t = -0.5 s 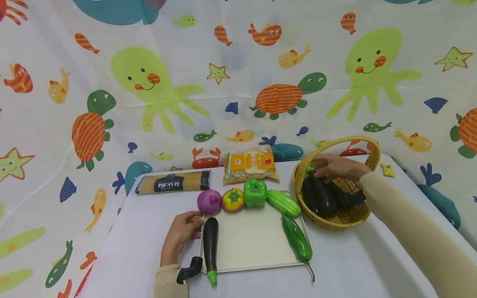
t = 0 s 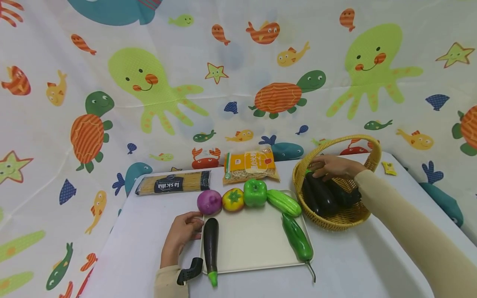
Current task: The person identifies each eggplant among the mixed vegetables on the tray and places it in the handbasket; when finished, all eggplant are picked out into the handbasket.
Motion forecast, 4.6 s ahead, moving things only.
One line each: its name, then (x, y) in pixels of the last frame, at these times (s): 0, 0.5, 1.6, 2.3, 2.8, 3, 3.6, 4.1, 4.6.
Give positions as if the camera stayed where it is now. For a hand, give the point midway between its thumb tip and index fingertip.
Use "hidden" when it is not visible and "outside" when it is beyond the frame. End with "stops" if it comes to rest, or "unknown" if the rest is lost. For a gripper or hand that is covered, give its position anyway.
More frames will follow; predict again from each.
dark purple eggplant with green stem: (211, 247) (211, 247) (211, 247) (210, 246) (226, 233) (236, 231) (244, 229) (247, 227) (247, 224)
right hand: (306, 170) (307, 169) (307, 203) (200, 289) (231, 253) (243, 243) (254, 219) (255, 214) (256, 205)

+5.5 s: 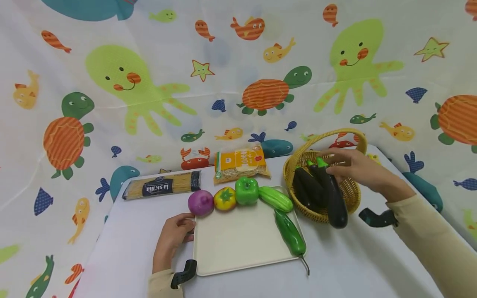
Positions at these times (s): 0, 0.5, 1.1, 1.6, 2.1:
dark purple eggplant with green stem: (333, 195) (329, 176) (321, 178) stops
right hand: (318, 164) (311, 153) (304, 160) (301, 162) (305, 157)

